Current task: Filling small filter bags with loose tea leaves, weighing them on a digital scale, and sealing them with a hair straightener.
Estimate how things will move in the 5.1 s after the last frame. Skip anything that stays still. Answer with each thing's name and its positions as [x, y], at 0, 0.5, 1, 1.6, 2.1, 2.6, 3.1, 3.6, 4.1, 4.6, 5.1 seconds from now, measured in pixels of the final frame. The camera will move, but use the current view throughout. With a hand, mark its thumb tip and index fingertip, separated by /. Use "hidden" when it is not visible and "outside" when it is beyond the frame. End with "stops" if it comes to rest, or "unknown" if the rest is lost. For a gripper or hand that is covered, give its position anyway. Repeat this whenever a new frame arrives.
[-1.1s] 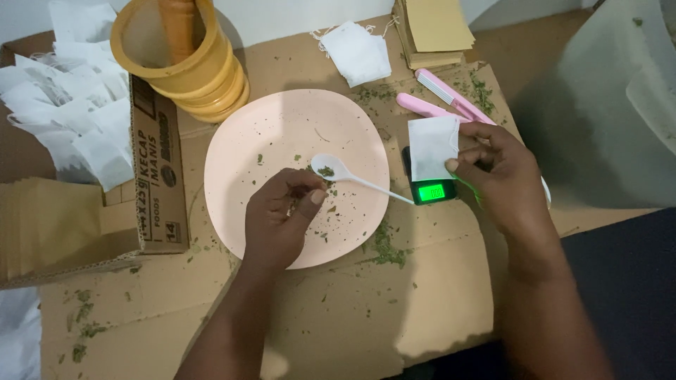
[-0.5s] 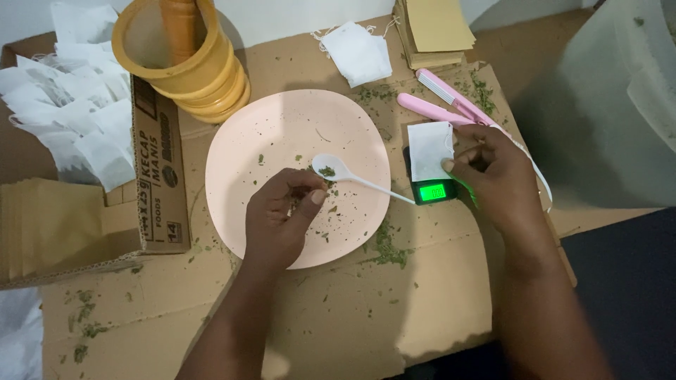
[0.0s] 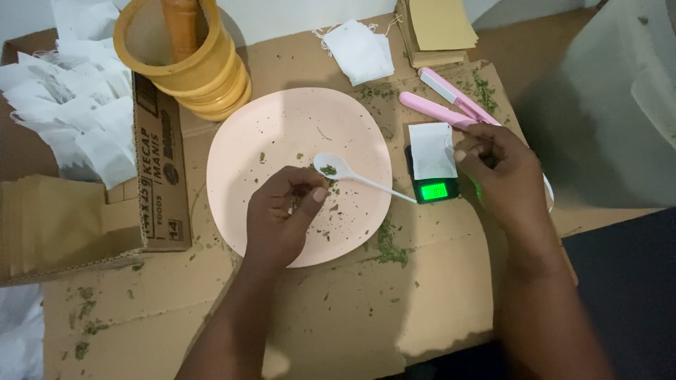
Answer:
white filter tea bag: [432, 151] [432, 151] [432, 151] [432, 151] [432, 151] [432, 151] [431, 151] [432, 157] [438, 163] [369, 197] [333, 198]
left hand: [322, 189]/[323, 182] [321, 189]/[322, 179] [322, 189]/[322, 178] [323, 191]/[324, 181] [321, 191]/[322, 181] [323, 191]/[322, 181] [325, 194]/[327, 184] [326, 196]/[328, 186] [335, 200]/[335, 194] [374, 233]/[344, 164] [322, 199]/[324, 193]
right hand: [462, 150]/[468, 126] [475, 146]/[476, 128] [474, 147]/[475, 128] [474, 147]/[474, 128] [475, 146]/[475, 128] [469, 148]/[471, 127] [450, 146]/[447, 133] [460, 144]/[461, 134] [470, 142]/[478, 136] [405, 210]/[407, 198] [397, 205]/[391, 197]

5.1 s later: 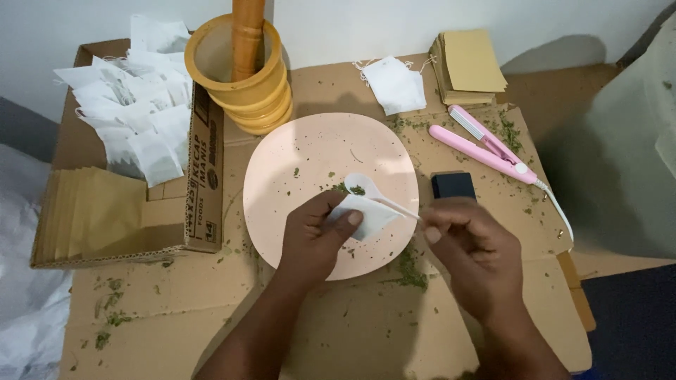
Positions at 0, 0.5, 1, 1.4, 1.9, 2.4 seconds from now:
white filter tea bag: [365, 216] [361, 212] [336, 195] [334, 193] [342, 193] [349, 205]
pink hair straightener: [486, 148] [486, 148] [486, 148] [476, 146] [443, 161] [385, 195]
left hand: [356, 216]/[357, 211] [349, 209]/[355, 205] [321, 190]/[331, 191] [319, 187]/[330, 188] [324, 187]/[337, 193] [337, 197]/[342, 208]
right hand: [431, 229]/[425, 221] [421, 226]/[419, 215] [506, 172]/[509, 147] [486, 166]/[486, 139] [448, 195]/[462, 137] [401, 216]/[394, 185]

